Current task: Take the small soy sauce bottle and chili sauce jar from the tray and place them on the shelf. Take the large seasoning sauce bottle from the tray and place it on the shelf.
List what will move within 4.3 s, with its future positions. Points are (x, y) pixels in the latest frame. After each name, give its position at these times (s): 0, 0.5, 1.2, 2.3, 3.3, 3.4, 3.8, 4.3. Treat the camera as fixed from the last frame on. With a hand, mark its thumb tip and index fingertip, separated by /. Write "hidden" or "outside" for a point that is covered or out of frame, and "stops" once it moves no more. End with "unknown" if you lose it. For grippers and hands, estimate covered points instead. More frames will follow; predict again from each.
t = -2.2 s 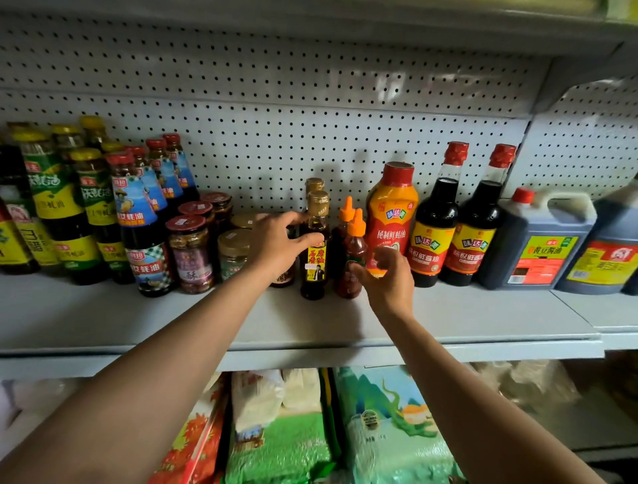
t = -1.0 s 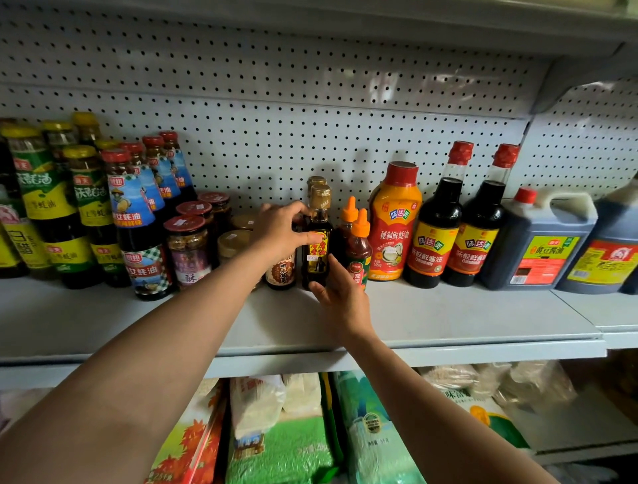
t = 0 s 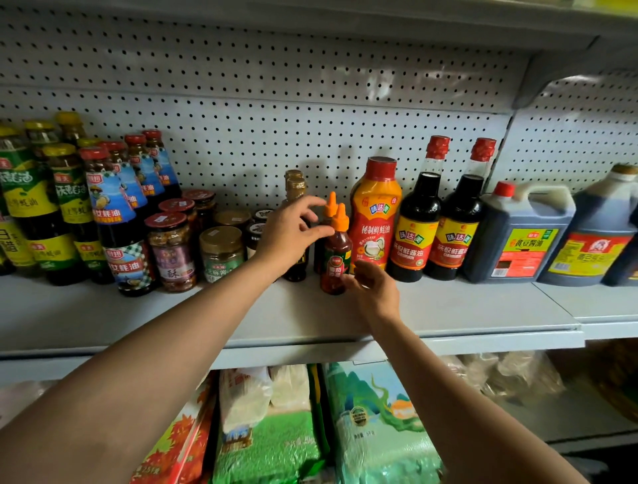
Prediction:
small chili sauce bottle with orange nozzle: (337, 254) (335, 253) (332, 251) (328, 244) (328, 239) stops
left hand: (333, 230)/(325, 205) (344, 234)/(338, 218) (339, 232)/(332, 218) (332, 224)/(328, 210) (276, 328)/(251, 303) (275, 357)/(251, 331) outside outside
right hand: (341, 278)/(354, 266) (339, 275)/(347, 262) (336, 273)/(345, 260) (331, 263)/(341, 254) (347, 308)/(363, 292) (342, 340)/(361, 316) outside/(339, 481) outside

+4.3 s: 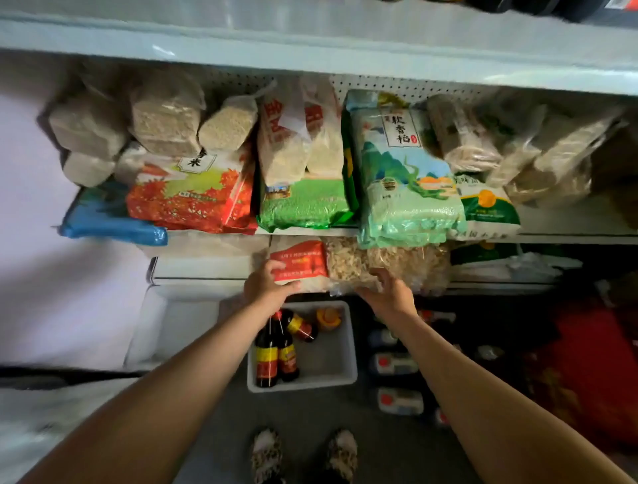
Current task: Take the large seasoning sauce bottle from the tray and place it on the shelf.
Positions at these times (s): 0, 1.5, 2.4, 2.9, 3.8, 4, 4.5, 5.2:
large orange oyster sauce bottle with red cap: (328, 318) (327, 321) (324, 330) (333, 309) outside outside outside outside
left hand: (303, 285)/(288, 270) (328, 322)/(324, 311) (324, 311)/(319, 312) (332, 276)/(323, 282) outside outside outside outside
right hand: (357, 287)/(370, 273) (332, 323)/(336, 313) (332, 340)/(334, 334) (343, 328)/(348, 318) outside outside outside outside

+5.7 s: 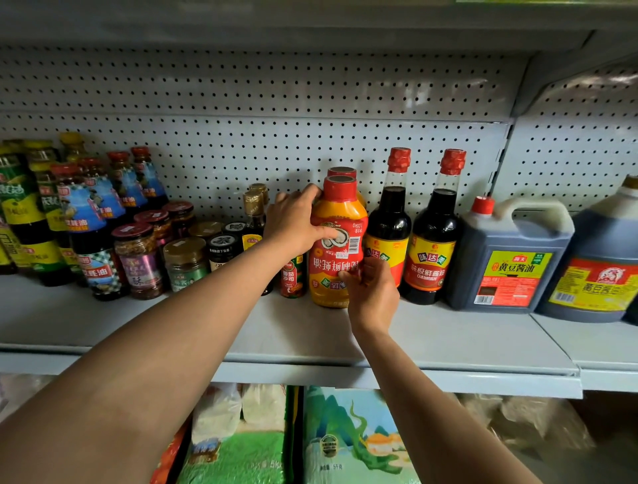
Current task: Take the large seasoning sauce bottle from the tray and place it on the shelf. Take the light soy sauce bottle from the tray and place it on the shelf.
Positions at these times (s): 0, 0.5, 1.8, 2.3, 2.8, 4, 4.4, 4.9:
left hand: (341, 232)/(319, 200) (341, 227)/(319, 196) (247, 379)/(236, 337) outside outside outside outside outside
right hand: (342, 273)/(361, 266) (342, 269)/(360, 264) (310, 385)/(343, 350) outside outside outside outside outside

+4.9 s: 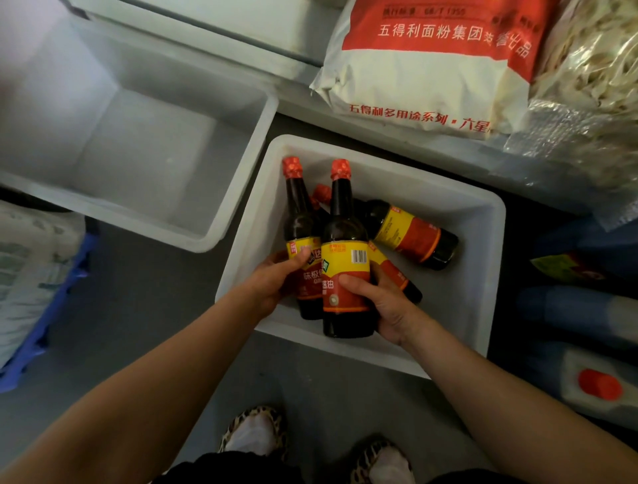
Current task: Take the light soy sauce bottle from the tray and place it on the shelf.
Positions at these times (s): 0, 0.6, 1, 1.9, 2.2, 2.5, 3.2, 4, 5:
light soy sauce bottle with red cap and yellow-red label: (346, 256) (363, 253) (364, 245) hidden hidden hidden hidden hidden hidden
right hand: (338, 281)/(344, 260) (379, 276)/(354, 270) (369, 276)/(351, 271) unknown

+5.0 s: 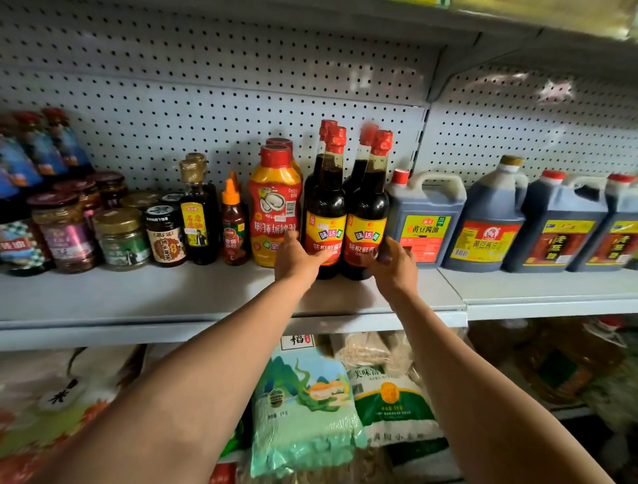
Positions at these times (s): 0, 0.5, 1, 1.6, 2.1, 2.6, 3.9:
left hand: (330, 252)/(300, 237) (242, 320)/(218, 300) outside/(90, 460) outside outside outside outside
right hand: (360, 257)/(370, 252) (293, 331)/(328, 301) outside/(214, 440) outside outside outside outside

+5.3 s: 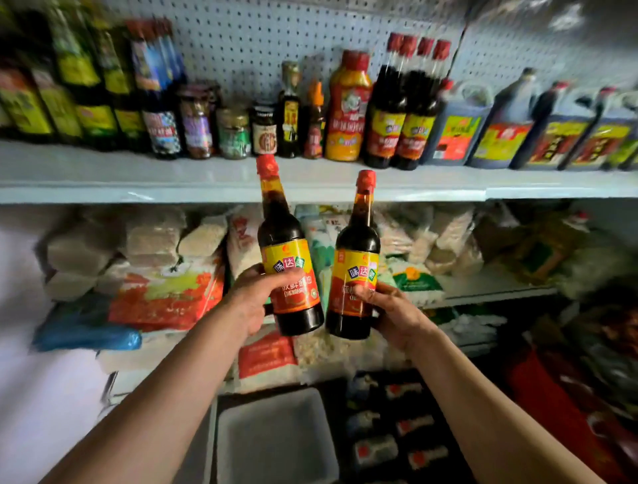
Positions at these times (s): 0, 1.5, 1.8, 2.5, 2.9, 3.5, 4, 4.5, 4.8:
light soy sauce bottle with red cap and yellow-red label: (287, 256) (407, 116) (406, 116) (410, 115) (409, 114) (406, 111) (403, 110) (396, 106) (398, 106)
light soy sauce bottle with red cap and yellow-red label: (356, 263) (445, 118) (444, 117) (448, 115) (442, 115) (440, 111) (436, 108) (427, 106) (429, 107)
left hand: (304, 280)/(296, 267) (403, 152)/(377, 131) (403, 152)/(378, 129) (412, 133)/(385, 117) (411, 131)/(385, 119) (407, 130)/(384, 117) (406, 126)/(382, 115) (400, 122)/(377, 114) (397, 123)/(372, 122)
right hand: (355, 295)/(349, 285) (429, 163)/(435, 150) (429, 161)/(433, 152) (430, 149)/(441, 128) (427, 148)/(432, 129) (431, 139)/(437, 129) (431, 127)/(425, 123) (423, 124)/(419, 121) (422, 124)/(424, 126)

